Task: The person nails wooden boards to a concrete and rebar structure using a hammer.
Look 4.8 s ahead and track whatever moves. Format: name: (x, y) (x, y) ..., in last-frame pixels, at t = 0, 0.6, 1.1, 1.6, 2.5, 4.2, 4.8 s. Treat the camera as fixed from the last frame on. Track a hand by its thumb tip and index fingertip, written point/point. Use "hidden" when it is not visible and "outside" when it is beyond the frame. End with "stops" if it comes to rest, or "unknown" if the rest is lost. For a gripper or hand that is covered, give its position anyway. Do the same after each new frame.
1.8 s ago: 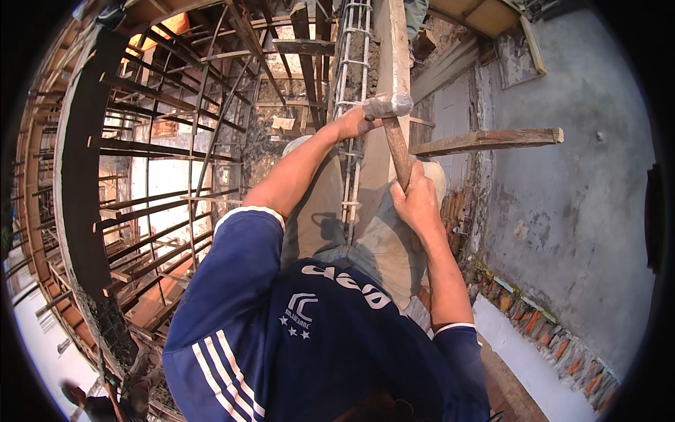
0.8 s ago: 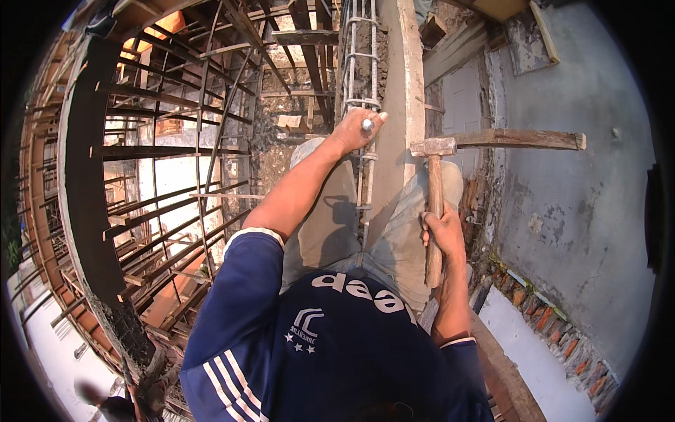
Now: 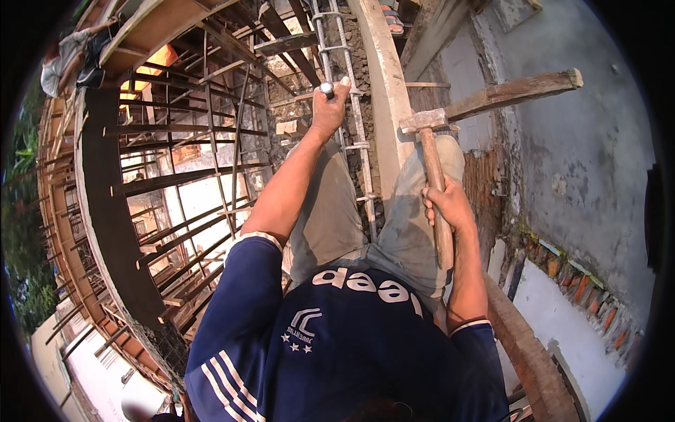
long steel chisel: (328, 91) (332, 52) (331, 96) (341, 90) (336, 111) (322, 112) (345, 97)
left hand: (348, 86)/(347, 90) (350, 52)/(347, 69) (347, 80)/(346, 99) (358, 83)/(353, 101) (355, 98)/(350, 114) (342, 104)/(342, 109) (364, 99)/(360, 101)

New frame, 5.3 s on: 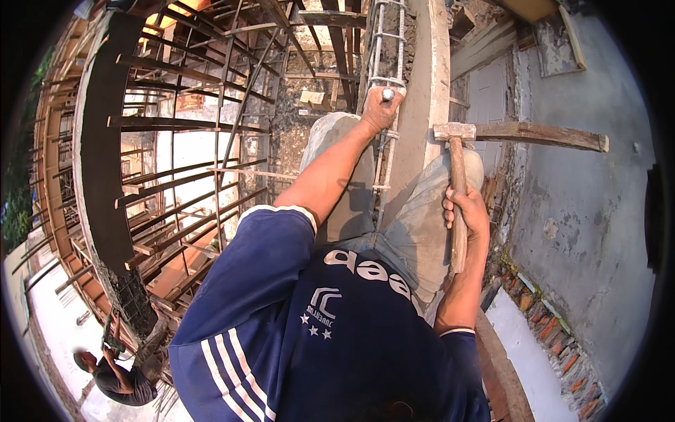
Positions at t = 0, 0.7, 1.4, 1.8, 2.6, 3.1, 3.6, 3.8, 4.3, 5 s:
sledge hammer with wooden handle: (458, 172) (453, 176) (455, 175) (459, 173) (465, 217) (453, 211) (593, 266) (488, 171) (558, 211) (457, 190)
long steel chisel: (387, 96) (369, 89) (378, 63) (373, 88) (341, 66) (423, 90) (424, 100) (437, 112) (430, 88) (421, 107)
left hand: (401, 94)/(399, 95) (386, 90)/(382, 97) (396, 68)/(391, 79) (394, 82)/(391, 91) unknown
right hand: (449, 190)/(451, 192) (443, 191)/(445, 191) (445, 189)/(445, 187) (450, 189)/(451, 189) (443, 248)/(450, 235) (438, 235)/(440, 221) (540, 256)/(559, 242) (475, 209)/(493, 195) (519, 243)/(535, 222) (446, 219)/(453, 209)

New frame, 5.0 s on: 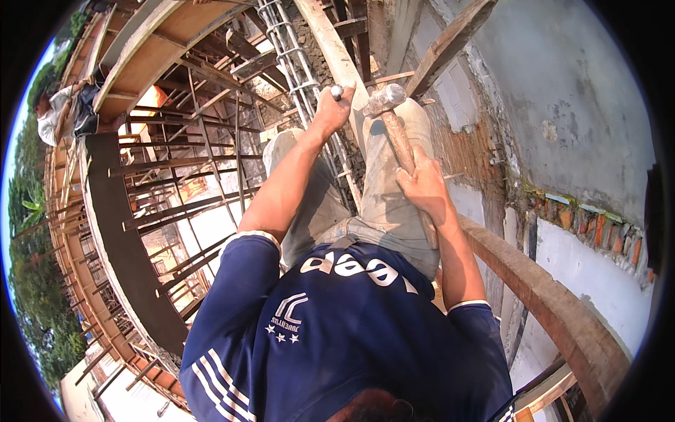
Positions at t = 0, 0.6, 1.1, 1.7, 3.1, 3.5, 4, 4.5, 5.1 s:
sledge hammer with wooden handle: (399, 140) (406, 117) (405, 149) (546, 95) (434, 133) (497, 116) (397, 141) (408, 123) (549, 65)
long steel chisel: (336, 93) (341, 101) (367, 80) (335, 98) (329, 84) (361, 112) (337, 95) (331, 80) (348, 76)
left hand: (351, 86)/(345, 103) (359, 99)/(353, 110) (378, 86)/(367, 94) (354, 94)/(347, 108) (351, 82)/(346, 95) (373, 109)/(365, 116) (357, 94)/(351, 100) (350, 81)/(346, 90) (364, 82)/(358, 93)
right hand: (403, 172)/(407, 160) (397, 153)/(408, 132) (406, 180)/(415, 166) (442, 130)/(456, 112) (423, 169)/(431, 159) (433, 152)/(450, 134) (398, 171)/(405, 161) (406, 163)/(411, 149) (482, 74)/(489, 66)

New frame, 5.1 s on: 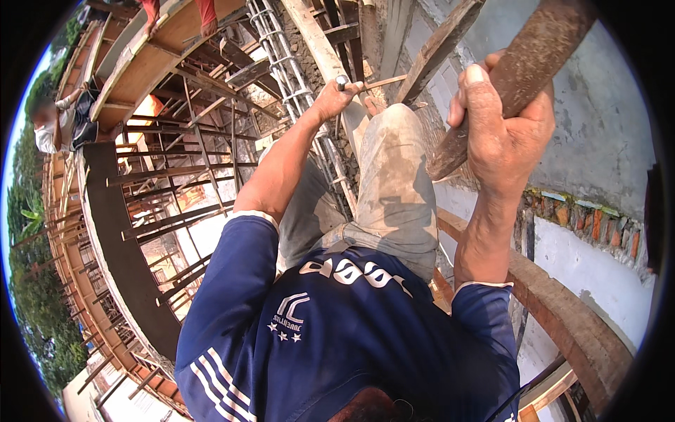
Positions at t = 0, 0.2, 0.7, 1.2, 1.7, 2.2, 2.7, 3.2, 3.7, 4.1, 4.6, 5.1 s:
sledge hammer with wooden handle: (533, 63) (371, 115) (424, 117) (547, 96) (583, 128) (584, 126) (592, 137) (587, 126) (373, 145) (448, 108) (380, 133) (389, 151)
long steel chisel: (342, 82) (336, 96) (317, 86) (327, 99) (316, 101) (319, 107) (324, 111) (331, 108) (339, 134) (319, 107) (344, 113) (306, 88)
left hand: (358, 88)/(351, 99) (353, 95)/(355, 88) (337, 83)/(332, 97) (346, 93)/(337, 109) (337, 94)/(327, 110) (343, 101)/(332, 115) (346, 104)/(335, 120) (353, 103)/(335, 118) (355, 126)/(353, 126) (341, 100)/(330, 117) (365, 115)/(362, 114) (329, 80)/(326, 99)
right hand: (466, 78)/(473, 69) (387, 139)/(394, 124) (416, 152)/(421, 141) (502, 126)/(510, 108) (542, 131)/(551, 107) (546, 131)/(553, 105) (555, 137)/(564, 110) (541, 125)/(550, 102) (390, 181)/(395, 161) (433, 169)/(440, 146) (400, 169)/(407, 149) (393, 177)/(401, 167)

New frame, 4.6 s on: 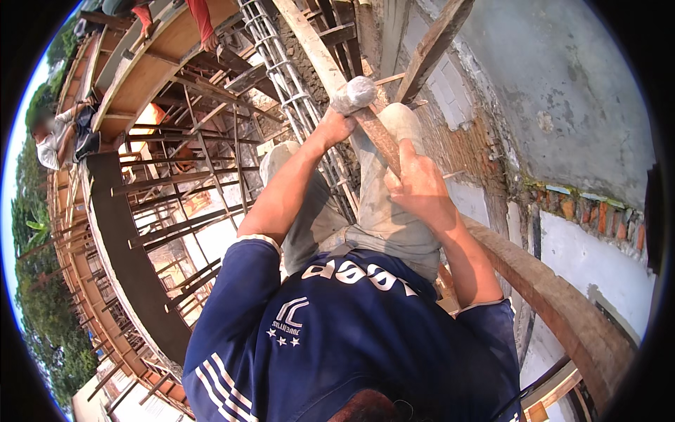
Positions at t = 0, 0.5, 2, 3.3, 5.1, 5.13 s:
sledge hammer with wooden handle: (378, 135) (389, 152) (392, 147) (398, 146) stops
long steel chisel: (342, 116) (302, 93) (312, 121) (325, 105) (315, 110) (323, 109)
left hand: (363, 116)/(360, 116) (324, 83)/(323, 102) (332, 105)/(328, 123) (335, 89)/(336, 107) (338, 100)/(334, 117) (342, 99)/(336, 116)
right hand: (399, 171)/(406, 150) (393, 178)/(401, 167) stops

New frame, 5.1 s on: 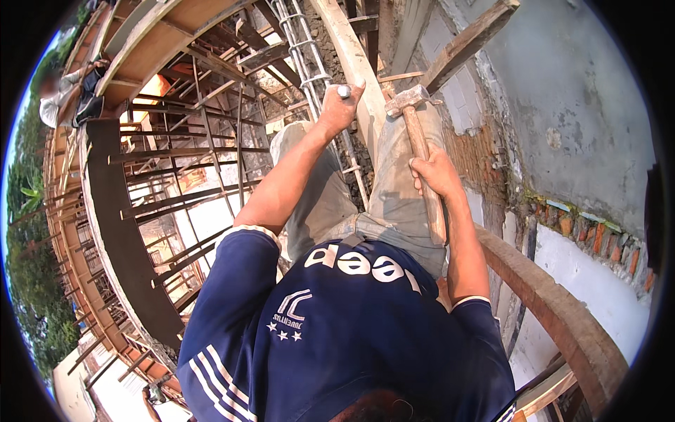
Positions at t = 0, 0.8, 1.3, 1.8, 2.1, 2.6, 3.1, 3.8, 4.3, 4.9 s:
long steel chisel: (344, 92) (323, 96) (338, 95) (327, 101) (348, 85) (334, 64) (356, 94) (334, 97) (308, 92) (202, 160)
left hand: (364, 84)/(355, 101) (344, 86)/(343, 101) (359, 92)/(351, 105) (348, 95)/(345, 99) (371, 81)/(362, 98) (354, 67)/(351, 77) (375, 89)/(366, 105) (354, 89)/(350, 106) (334, 78)/(334, 101) (138, 135)/(175, 158)

